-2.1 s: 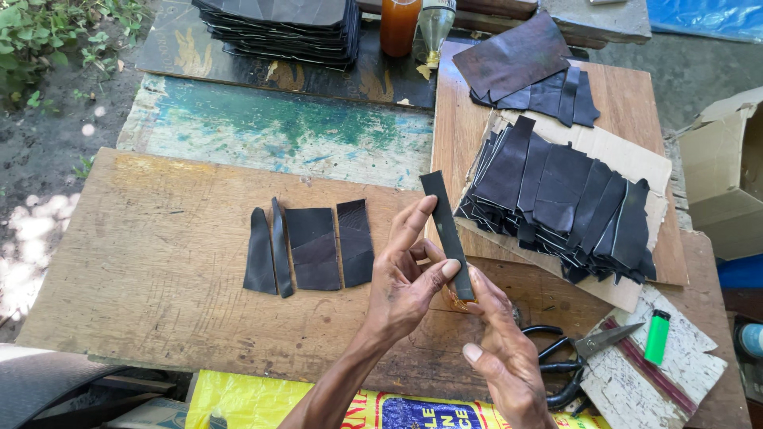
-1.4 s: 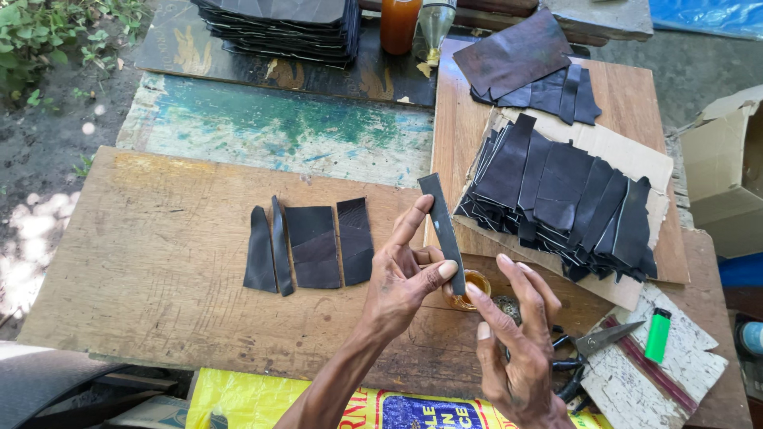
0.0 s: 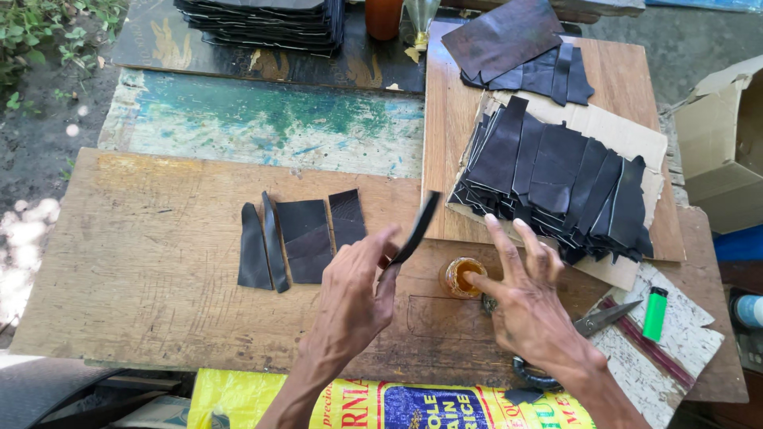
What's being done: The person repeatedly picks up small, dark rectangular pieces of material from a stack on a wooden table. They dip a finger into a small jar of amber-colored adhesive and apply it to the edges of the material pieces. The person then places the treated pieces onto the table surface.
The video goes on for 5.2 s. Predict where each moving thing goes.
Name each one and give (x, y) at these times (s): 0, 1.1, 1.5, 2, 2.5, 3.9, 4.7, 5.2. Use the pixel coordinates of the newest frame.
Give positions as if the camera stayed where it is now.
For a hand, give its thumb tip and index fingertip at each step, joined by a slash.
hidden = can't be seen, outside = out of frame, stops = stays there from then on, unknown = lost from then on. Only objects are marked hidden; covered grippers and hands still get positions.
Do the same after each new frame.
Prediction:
narrow black leather strip: (415, 232) (436, 277) (451, 287) (464, 298) (457, 282) (457, 253) (444, 235) (436, 230)
left hand: (396, 267)/(394, 222) (434, 285)/(433, 244) (451, 310)/(449, 243) (461, 322)/(463, 246) (459, 305)/(453, 231) (463, 289)/(447, 218) (454, 269)/(430, 200) (446, 263)/(422, 198)
right hand: (507, 308)/(467, 278) (498, 298)/(471, 289) (493, 283)/(487, 260) (484, 284)/(484, 232) (477, 304)/(469, 271) (484, 334)/(474, 257) (480, 342)/(468, 271) (477, 335)/(465, 286)

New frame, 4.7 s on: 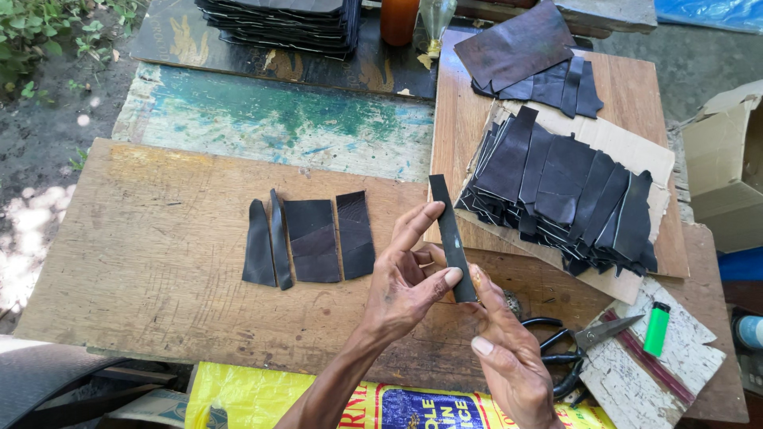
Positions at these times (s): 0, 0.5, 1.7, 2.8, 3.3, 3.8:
narrow black leather strip: (452, 238) (442, 234) (481, 290) (458, 304) (423, 300) (383, 245)
left hand: (461, 272)/(439, 204) (453, 266)/(430, 202) (463, 328)/(474, 249) (449, 336)/(458, 267) (403, 297)/(423, 240) (363, 207)/(409, 171)
right hand: (484, 346)/(474, 275) (482, 339)/(471, 290) (503, 288)/(495, 246) (530, 311)/(532, 268) (474, 308)/(502, 228) (501, 310)/(533, 249)

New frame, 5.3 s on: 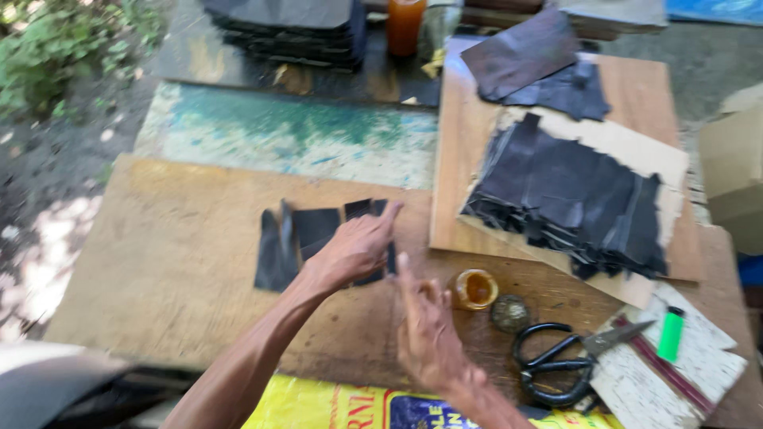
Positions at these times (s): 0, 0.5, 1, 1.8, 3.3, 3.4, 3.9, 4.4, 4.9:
wide black leather piece: hidden hidden hidden hidden (414, 251) (418, 261) (427, 280) (448, 290) (462, 302)
left hand: (381, 247)/(393, 202) (415, 218)/(428, 207) (489, 193)/(484, 152) (508, 186)/(524, 154) (419, 241)/(404, 214) (421, 252)/(395, 203) (428, 288)/(421, 241) (452, 296)/(450, 250) (463, 315)/(457, 253)
right hand: (413, 317)/(408, 258) (699, 242)/(732, 195) (646, 220)/(696, 172) (631, 218)/(660, 151) (512, 318)/(479, 296) (510, 314)/(474, 298) (501, 320)/(487, 318) (506, 311)/(484, 302) (513, 297)/(503, 268)

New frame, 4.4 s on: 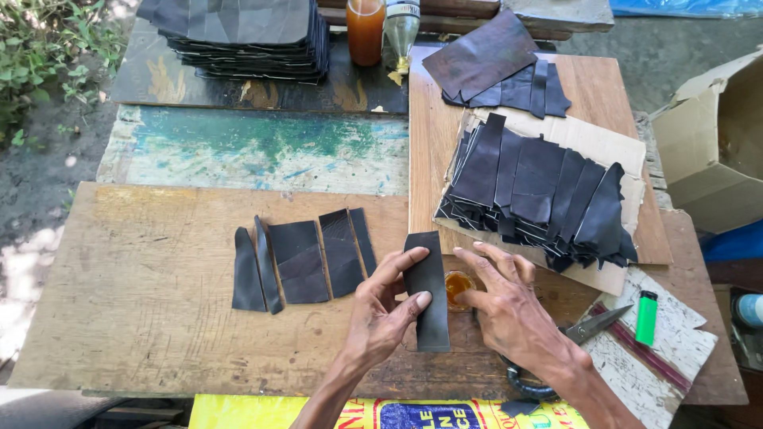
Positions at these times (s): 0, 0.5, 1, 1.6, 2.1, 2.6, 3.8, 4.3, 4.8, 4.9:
wide black leather piece: (427, 292) (440, 303) (455, 311) (452, 305) (449, 299) (449, 298) (448, 290) (443, 285) (441, 265) (441, 261)
left hand: (431, 298)/(426, 252) (442, 315)/(434, 255) (461, 324)/(456, 259) (455, 319)/(450, 254) (453, 313)/(446, 249) (452, 312)/(446, 248) (456, 308)/(444, 240) (454, 304)/(440, 234) (455, 290)/(434, 229) (457, 295)/(434, 228)
right hand: (485, 309)/(463, 301) (489, 294)/(478, 267) (489, 293)/(480, 240) (485, 302)/(473, 251) (481, 303)/(473, 264) (485, 303)/(474, 277) (470, 305)/(472, 263) (484, 302)/(466, 270) (486, 318)/(480, 257) (485, 315)/(477, 255)

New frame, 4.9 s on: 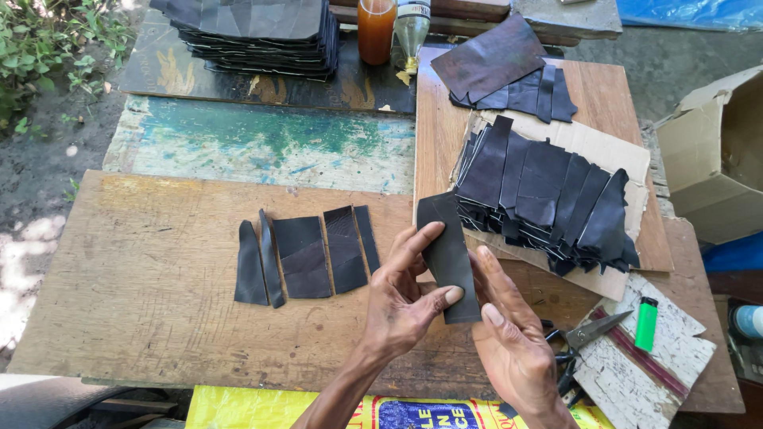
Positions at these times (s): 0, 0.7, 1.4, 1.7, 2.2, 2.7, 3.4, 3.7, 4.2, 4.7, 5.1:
wide black leather piece: (448, 259) (455, 264) (453, 262) (450, 259) (435, 252) (434, 248) (435, 241) (437, 244) (428, 236) (424, 236) (438, 251)
left hand: (463, 292)/(442, 225) (472, 301)/(451, 228) (470, 299)/(449, 226) (464, 295)/(442, 223) (448, 282)/(433, 228) (449, 290)/(430, 222) (452, 284)/(430, 216) (454, 283)/(433, 216) (446, 276)/(421, 211) (439, 275)/(415, 212) (447, 293)/(432, 225)
right hand: (491, 314)/(484, 254) (497, 304)/(482, 250) (490, 308)/(480, 253) (485, 310)/(475, 256) (478, 323)/(470, 307) (470, 317)/(469, 305) (466, 332)/(462, 277) (461, 326)/(462, 271) (459, 320)/(458, 278) (485, 313)/(470, 298) (475, 295)/(462, 260)

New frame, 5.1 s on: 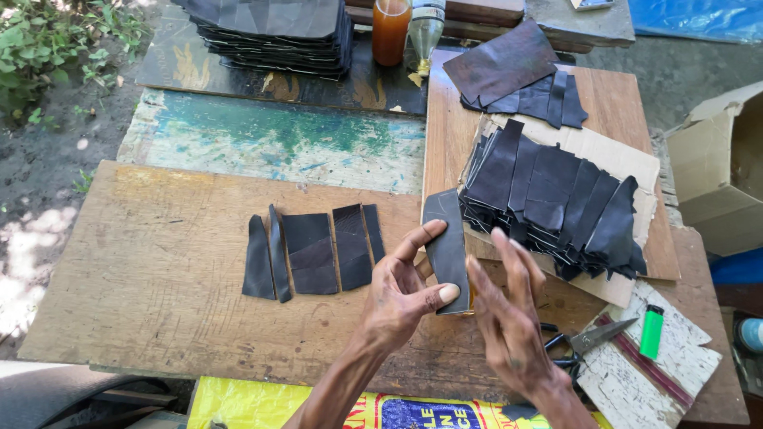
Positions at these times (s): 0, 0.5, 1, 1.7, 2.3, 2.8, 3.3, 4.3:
wide black leather piece: (446, 251) (462, 290) (374, 216) (398, 242) (409, 237) stops
left hand: (455, 293)/(440, 226) (455, 337)/(464, 263) (364, 216)/(369, 162) (388, 213)/(413, 187) (386, 168)/(388, 127) (389, 171)/(395, 156) (511, 174)/(530, 111) (492, 139)/(491, 138)
right hand: (482, 296)/(470, 261) (493, 270)/(491, 234) (533, 283)/(531, 244) (467, 271)/(475, 214) (436, 272)/(418, 200) (519, 228)/(512, 219) (540, 210)/(579, 152) (536, 205)/(563, 153)

